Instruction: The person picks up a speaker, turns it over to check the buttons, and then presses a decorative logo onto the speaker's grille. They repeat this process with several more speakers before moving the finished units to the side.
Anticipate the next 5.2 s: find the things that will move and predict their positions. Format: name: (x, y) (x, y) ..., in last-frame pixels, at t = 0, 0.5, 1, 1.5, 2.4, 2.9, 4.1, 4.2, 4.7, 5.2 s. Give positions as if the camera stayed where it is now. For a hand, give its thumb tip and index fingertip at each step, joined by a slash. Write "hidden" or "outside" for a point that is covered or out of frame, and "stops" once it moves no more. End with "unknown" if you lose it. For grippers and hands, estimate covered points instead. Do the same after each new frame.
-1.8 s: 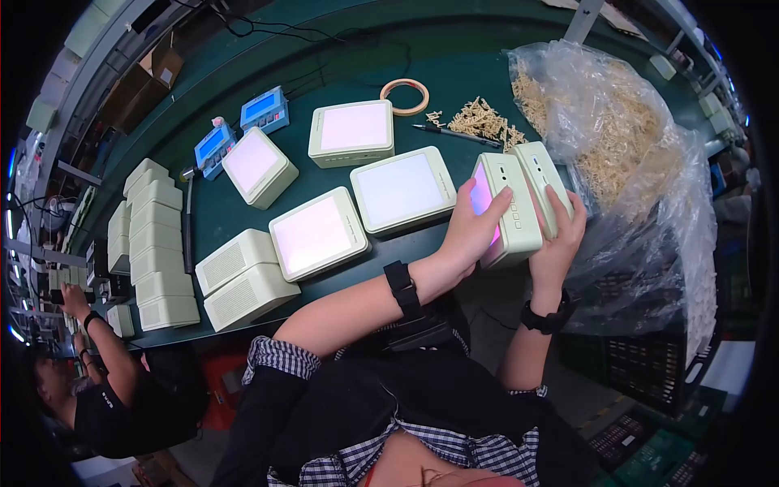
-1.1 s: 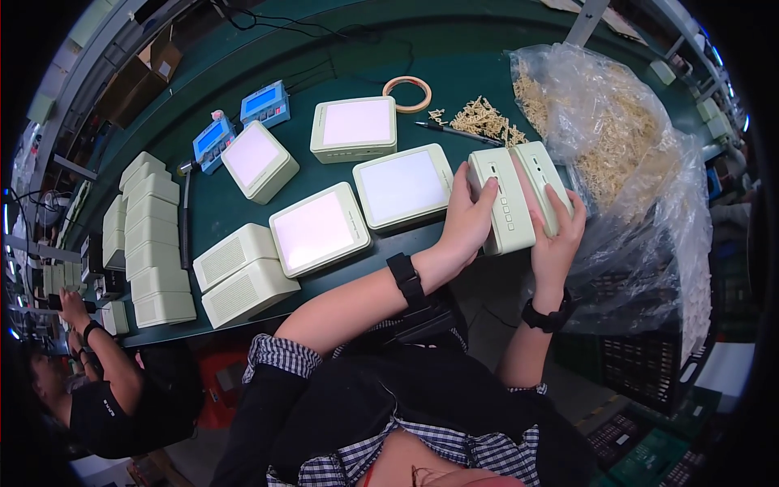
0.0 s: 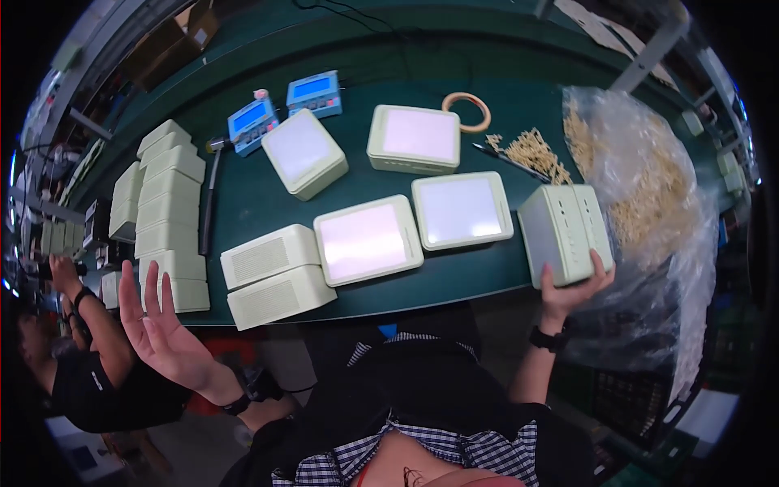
pale green speaker with light panel: (551, 235) (539, 36) (496, 42) (516, 44) stops
pale green speaker with light panel: (592, 228) (557, 25) (506, 30) (526, 34) stops
pale green speaker with light panel: (461, 211) (461, 211) (461, 211) (461, 211) (461, 211) (461, 211) (474, 254) (475, 251) (470, 242) (470, 242)
pale green speaker with light panel: (368, 240) (368, 240) (368, 240) (368, 240) (368, 240) (368, 240) (361, 226) (367, 228) (387, 235) (387, 236)
pale green speaker with light panel: (414, 138) (414, 138) (414, 138) (414, 138) (414, 138) (414, 138) (414, 138) (414, 138) (414, 138) (426, 114)
left hand: (140, 316)/(122, 275) (258, 304)/(202, 261) (300, 312)/(258, 258) (295, 309)/(244, 251) (291, 306)/(244, 250) (292, 306)/(245, 251) (445, 285)/(437, 218) (433, 267)/(415, 206) (410, 288)/(414, 234) (420, 287)/(415, 231)
right hand: (549, 263)/(595, 249) (553, 41)/(581, 35) (492, 40)/(521, 31) (501, 119)/(492, 101) (535, 151)/(535, 141) (544, 137)/(547, 134) (485, 289)/(515, 245) (492, 280)/(515, 238) (460, 168)/(470, 114) (462, 147)/(456, 71)

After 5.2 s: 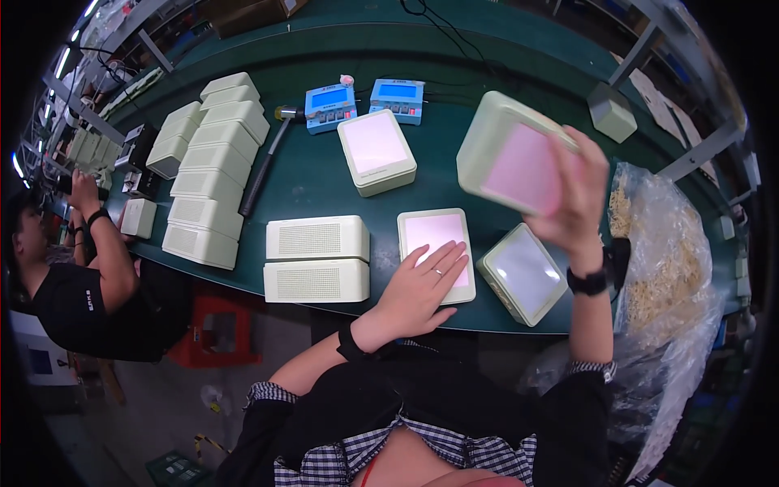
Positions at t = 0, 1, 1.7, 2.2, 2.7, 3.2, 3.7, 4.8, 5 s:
pale green speaker with light panel: (436, 253) hidden (425, 305) (425, 305) (439, 252) (441, 244) stops
pale green speaker with light panel: (517, 158) (462, 271) (481, 218) (541, 242) (577, 274) (583, 285) (571, 285) (578, 294) (580, 294)
left hand: (451, 309)/(465, 257) (399, 325)/(378, 195) (454, 288)/(397, 186) (493, 295)/(465, 196) (453, 295)/(463, 234) (432, 281)/(451, 218) (432, 279)/(447, 214) (432, 280)/(452, 215) (437, 279)/(453, 217)
right hand: (532, 196)/(555, 131) (489, 338)/(504, 221) (486, 257)/(479, 196) (577, 271)/(558, 221) (611, 308)/(598, 255) (611, 321)/(598, 270) (588, 340)/(583, 282) (611, 334)/(600, 261) (612, 333)/(601, 259)

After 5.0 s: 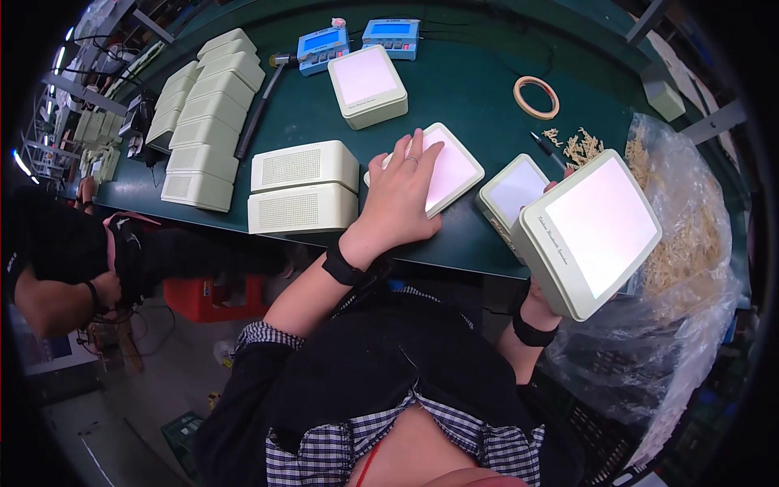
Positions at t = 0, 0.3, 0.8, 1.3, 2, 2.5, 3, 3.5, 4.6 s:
pale green speaker with light panel: (430, 174) (428, 171) (429, 176) (429, 175) (424, 175) (428, 184) (422, 195) (419, 193) (412, 186)
pale green speaker with light panel: (587, 234) (586, 230) (591, 232) (589, 231) (565, 239) (479, 249) (477, 209) (473, 207) (465, 162)
left hand: (431, 215)/(443, 146) (432, 211)/(439, 143) (425, 221)/(439, 145) (426, 222)/(439, 145) (426, 223)/(431, 150) (432, 204)/(427, 164) (421, 191)/(418, 154) (420, 190)/(418, 154) (422, 189)/(408, 149)
right hand: (624, 284)/(611, 199) (626, 276)/(609, 195) (630, 261)/(614, 193) (627, 267)/(611, 199) (600, 288)/(579, 220) (483, 258)/(484, 210) (469, 206)/(473, 176) (453, 229)/(488, 183) (415, 236)/(429, 177)

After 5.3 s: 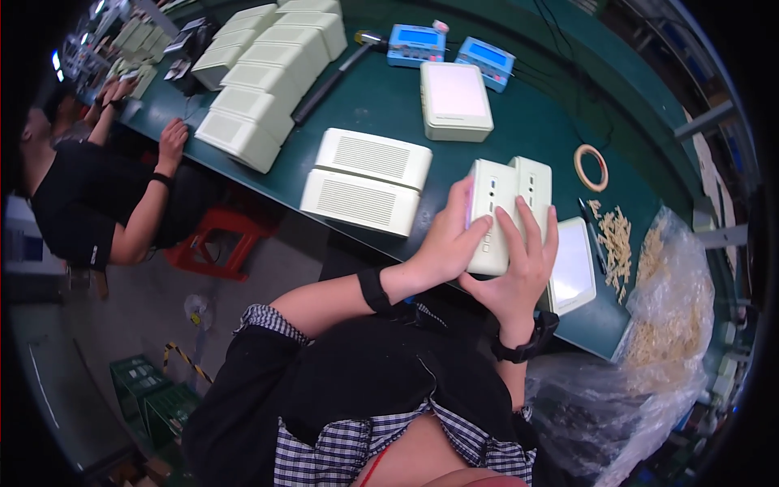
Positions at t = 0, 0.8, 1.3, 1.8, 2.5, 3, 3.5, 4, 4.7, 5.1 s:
pale green speaker with light panel: (489, 217) (478, 213) (603, 207) (651, 133) (654, 145) stops
pale green speaker with light panel: (532, 205) (528, 202) (644, 184) (668, 133) (665, 143) stops
pale green speaker with grille: (374, 158) (374, 158) (440, 179) (480, 196) (485, 193) (486, 190) (496, 180) stops
pale green speaker with grille: (360, 202) (360, 202) (425, 224) (469, 242) (470, 242) (464, 234) (470, 233) stops
gold script logo: hidden hidden hidden hidden hidden hidden (502, 217) (498, 199) (496, 249) (507, 240)
gold script logo: hidden hidden hidden hidden hidden hidden (542, 219) (537, 213) (530, 244) (550, 230)
left hand: (483, 217)/(473, 177) (355, 227)/(379, 139) (399, 242)/(441, 173) (439, 255)/(490, 193) (439, 253)/(486, 189) (435, 248)/(478, 184) (474, 238)/(496, 186) (480, 203)/(492, 187) (472, 228)/(487, 221) (488, 220)/(498, 207)
right hand: (467, 263)/(501, 211) (492, 247)/(533, 219) (563, 262)/(619, 227) (661, 152)/(682, 150) (605, 253)/(615, 247) (626, 234)/(637, 233) (493, 231)/(514, 205) (511, 209)/(513, 187) (503, 232)/(503, 234) (526, 222)/(518, 225)

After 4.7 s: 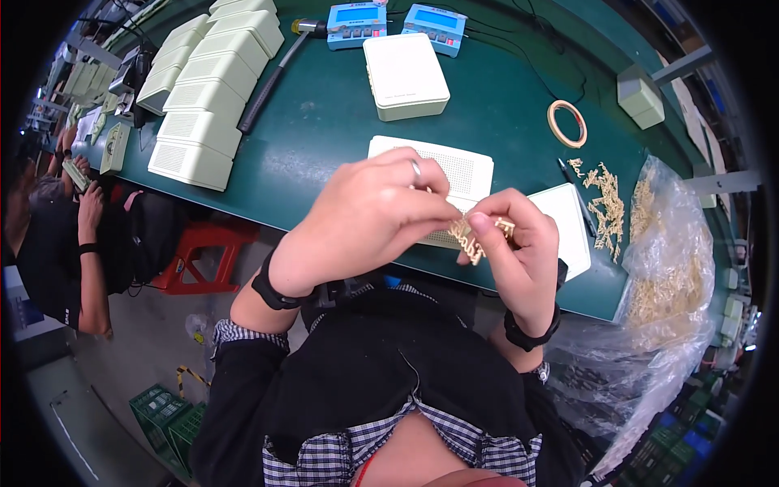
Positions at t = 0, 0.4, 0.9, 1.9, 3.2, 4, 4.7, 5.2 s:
gold script logo: (465, 239) (475, 230) (468, 248) (389, 156) (426, 173) (426, 166) (429, 166) (457, 172)
gold script logo: (503, 228) (523, 212) (519, 223) (625, 214) (473, 186) (459, 196) (487, 180) (505, 170)
left hand: (434, 218)/(450, 209) (448, 211)/(458, 193) (454, 221)/(466, 185) (351, 164)/(352, 146) (407, 173)/(420, 160) (409, 172)/(419, 159) (417, 171)/(423, 153) (434, 174)/(434, 148)
right hand: (470, 219)/(471, 219) (492, 208)/(486, 209) (482, 220)/(478, 225) (592, 185)/(587, 172) (442, 175)/(437, 164) (441, 177)/(435, 159) (448, 172)/(449, 162) (467, 166)/(472, 142)

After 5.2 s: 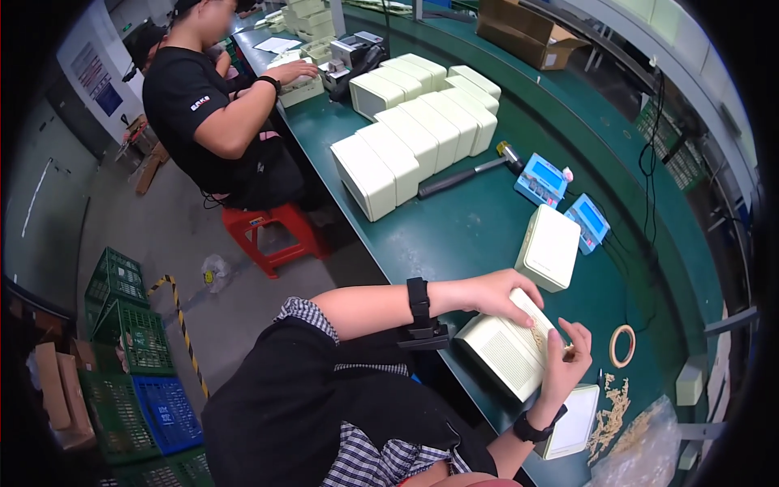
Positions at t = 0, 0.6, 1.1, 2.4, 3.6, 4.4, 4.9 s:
gold script logo: (538, 335) (527, 319) (524, 321) (531, 329) hidden (531, 326) (531, 326)
gold script logo: (568, 352) (536, 352) (534, 352) (568, 338) (541, 352) (499, 349) (497, 349)
left hand: (526, 327)/(534, 308) (529, 298)/(529, 294) (514, 276)/(515, 271) (527, 328)/(523, 310) (520, 341)/(536, 333) (498, 301)/(507, 292) (502, 321)/(512, 304)
right hand: (547, 335)/(560, 321) (532, 333)/(536, 322) (528, 331)/(530, 320) (537, 327)/(546, 325) (530, 358)/(549, 344) (504, 360)/(506, 351) (501, 364)/(502, 353)

